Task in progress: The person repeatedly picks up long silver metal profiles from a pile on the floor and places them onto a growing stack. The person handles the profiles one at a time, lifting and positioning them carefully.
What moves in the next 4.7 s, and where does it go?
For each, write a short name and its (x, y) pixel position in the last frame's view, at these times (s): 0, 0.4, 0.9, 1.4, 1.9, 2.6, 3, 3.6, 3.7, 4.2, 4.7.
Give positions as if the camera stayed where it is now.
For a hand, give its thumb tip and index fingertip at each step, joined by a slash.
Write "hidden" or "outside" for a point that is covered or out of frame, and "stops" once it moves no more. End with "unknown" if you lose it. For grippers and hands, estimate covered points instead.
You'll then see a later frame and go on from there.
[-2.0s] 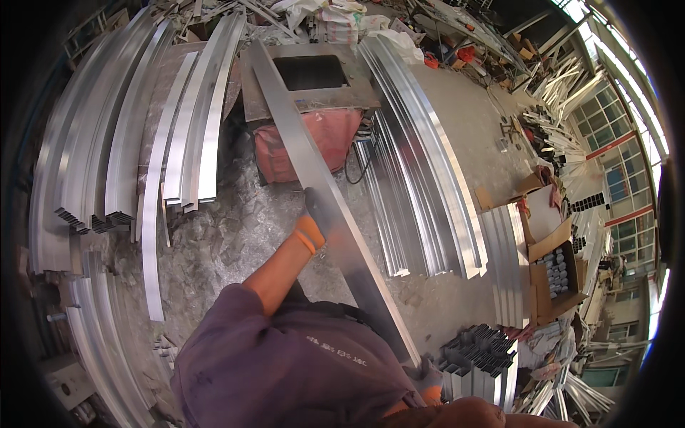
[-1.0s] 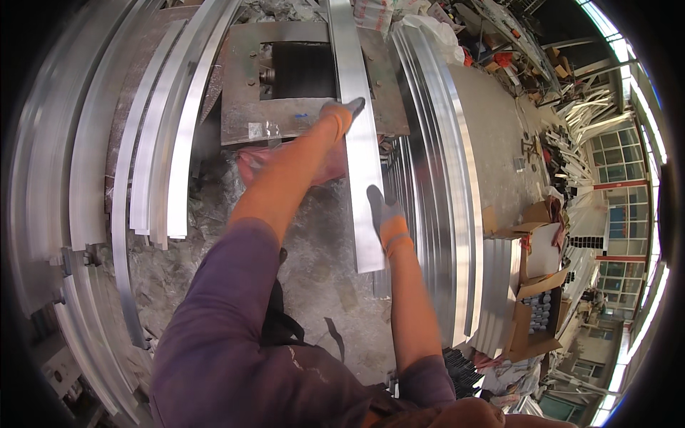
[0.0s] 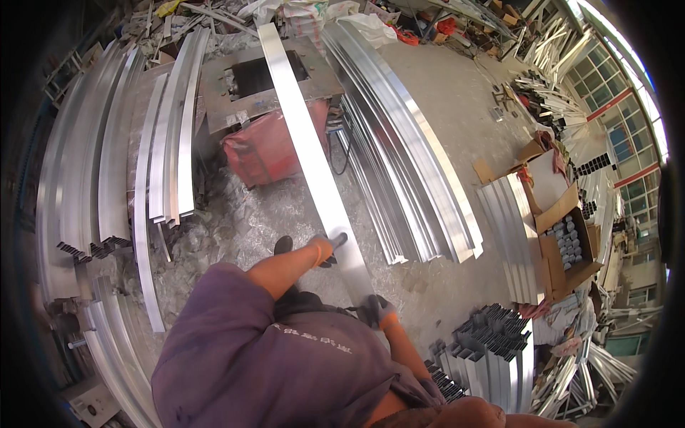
long silver metal profile: (311, 166) (318, 195) (312, 175) (304, 130) (297, 92) (331, 193) (348, 263) (363, 292) (383, 303) (568, 215) (331, 190)
left hand: (346, 235)/(336, 249) (340, 255)/(342, 268) (319, 207)/(337, 211) (301, 132)/(306, 132) (249, 239)/(256, 245) (338, 162)/(340, 142) (351, 240)/(353, 217) (339, 278)/(357, 262) (355, 284)/(364, 265) (446, 267)/(459, 248) (319, 149)/(332, 158)
right hand: (370, 297)/(372, 297) (391, 365)/(390, 364) (384, 354)/(394, 346) (364, 262)/(365, 264) (322, 141)/(336, 147) (381, 314)/(388, 309) (395, 377)/(401, 373) (416, 415)/(430, 413) (442, 415)/(457, 414) (416, 346)/(436, 339) (379, 351)/(396, 340)

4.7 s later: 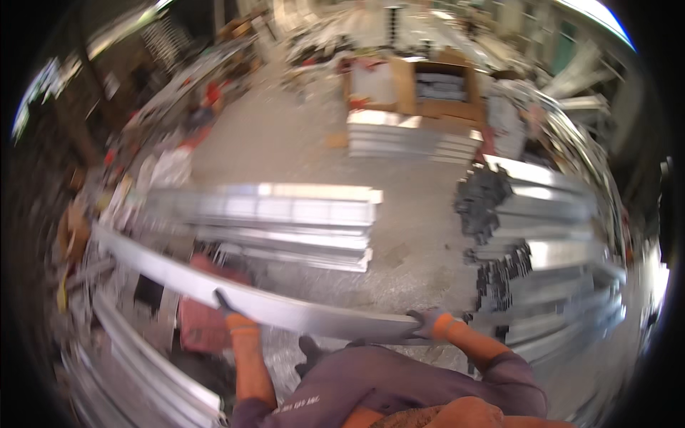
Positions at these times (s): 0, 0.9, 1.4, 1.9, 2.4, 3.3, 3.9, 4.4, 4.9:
long silver metal profile: (246, 302) (194, 275) (231, 283) (253, 299) (244, 297) (196, 269) (255, 286) (256, 292) (213, 283)
left hand: (215, 290)/(233, 281) (177, 262)/(192, 274) (247, 283)/(251, 293) (326, 313)/(336, 323) (294, 313)/(302, 311) (206, 266)/(209, 277) (336, 304)/(338, 315) (312, 309)/(317, 313) (217, 281)/(219, 287)
right hand: (406, 337)/(411, 314) (253, 294)/(266, 287) (356, 309)/(360, 302) (437, 321)/(438, 319) (421, 331)/(421, 314) (305, 310)/(304, 288) (442, 333)/(441, 316) (437, 328)/(440, 316) (326, 311)/(333, 309)

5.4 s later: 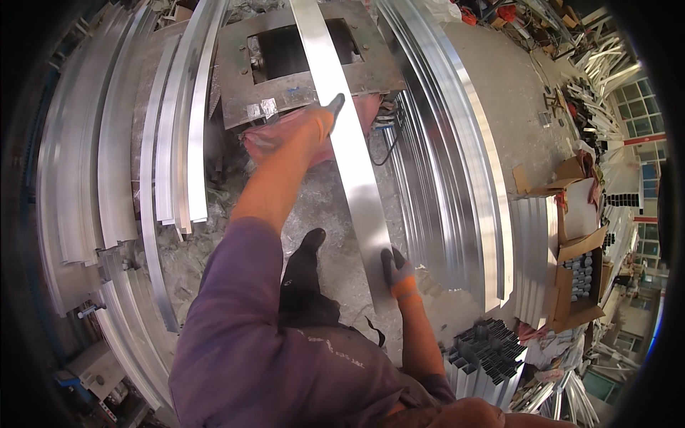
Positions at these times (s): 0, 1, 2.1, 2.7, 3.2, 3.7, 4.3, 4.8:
long silver metal profile: (345, 134) (353, 264) (326, 113) (346, 208) (356, 285) (365, 294) (366, 287) (388, 267)
left hand: (340, 98)/(326, 115) (356, 327)/(363, 297) (318, 77)/(311, 93) (360, 240)/(348, 236) (360, 316)/(362, 302) (363, 286)/(362, 283) (364, 295)/(386, 299) (380, 289)/(397, 293)
right hand: (385, 253)/(388, 249) (393, 388)/(392, 384) (349, 247)/(363, 234) (368, 358)/(381, 345) (371, 412)/(380, 404) (380, 406)/(381, 397) (413, 401)/(411, 397) (385, 407)/(384, 401)

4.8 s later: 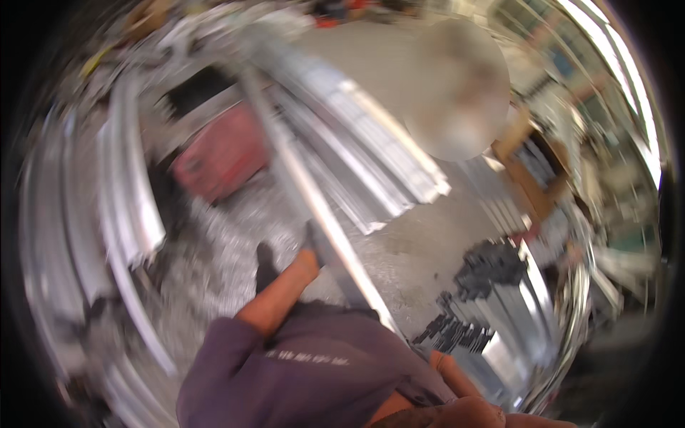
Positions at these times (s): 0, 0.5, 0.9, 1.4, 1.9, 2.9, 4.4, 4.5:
long silver metal profile: (316, 209) (317, 227) (274, 190) (245, 139) (236, 129) (262, 173) (239, 134) (243, 141)
left hand: (314, 223)/(334, 225) (302, 220)/(322, 225) (257, 183)/(282, 182) (238, 122)/(241, 129) (222, 105)/(220, 121) (315, 231)/(311, 242) (226, 112)/(223, 129) (227, 117)/(222, 132)
right hand: (411, 358)/(408, 354) (389, 371)/(396, 357) (370, 318)/(382, 309) (308, 212)/(311, 217) (279, 174)/(285, 179) (392, 309)/(392, 312) (297, 191)/(304, 193) (301, 196)/(308, 198)

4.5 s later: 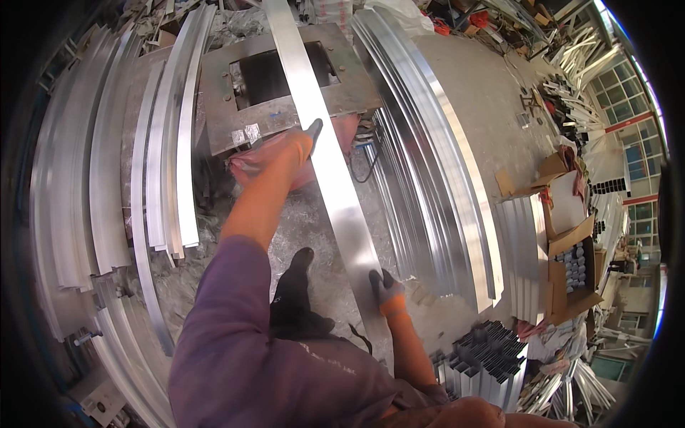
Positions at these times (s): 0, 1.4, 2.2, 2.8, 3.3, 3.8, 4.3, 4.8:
long silver metal profile: (329, 160) (311, 264) (148, 192) (104, 166) stops
long silver metal profile: hidden hidden (136, 148) (142, 245) (134, 174) (95, 176) stops
long silver metal profile: hidden hidden hidden (107, 179) (107, 179) (139, 173) (138, 155) (141, 144)
left hand: (320, 123)/(306, 135) (346, 322)/(345, 321) (191, 167)/(209, 165) (173, 238)/(180, 239) (176, 245)/(181, 247) (192, 241)/(202, 242) (194, 233)/(202, 240) (169, 234)/(182, 237)
right hand: (373, 271)/(376, 267) (385, 407)/(387, 403) (280, 343)/(291, 337) (207, 252)/(214, 253) (315, 350)/(317, 348) (311, 346)/(313, 343) (309, 345)/(308, 343) (309, 334)/(312, 332)

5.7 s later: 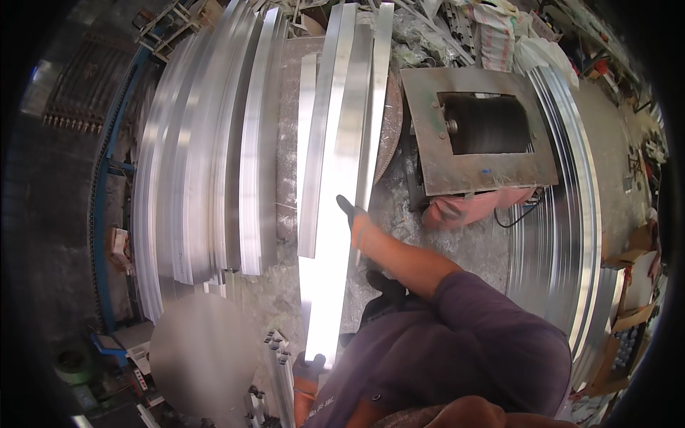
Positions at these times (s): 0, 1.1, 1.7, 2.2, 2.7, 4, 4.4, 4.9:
long silver metal profile: (318, 128) (318, 128) (318, 128) (318, 128) (318, 128) (318, 128) (313, 172) (337, 163)
long silver metal profile: (338, 187) (313, 165) (313, 165) (325, 166) (328, 153) (360, 159) (369, 157) (369, 157)
long silver metal profile: (369, 123) (361, 162) (355, 159) (352, 142) (352, 142) (387, 157) (389, 139) (389, 139)
left hand: (321, 358)/(315, 354) (340, 269)/(349, 268) (341, 258)/(351, 256) (332, 266)/(331, 266) (329, 271)/(332, 273) (334, 266)/(333, 270) (319, 248)/(309, 254) (320, 253)/(317, 255)
right hand: (341, 198)/(330, 203) (373, 203)/(379, 208) (369, 195)/(382, 198) (373, 196)/(369, 193) (331, 184)/(335, 179) (383, 165)/(382, 159) (383, 190)/(378, 184) (342, 155)/(331, 161)

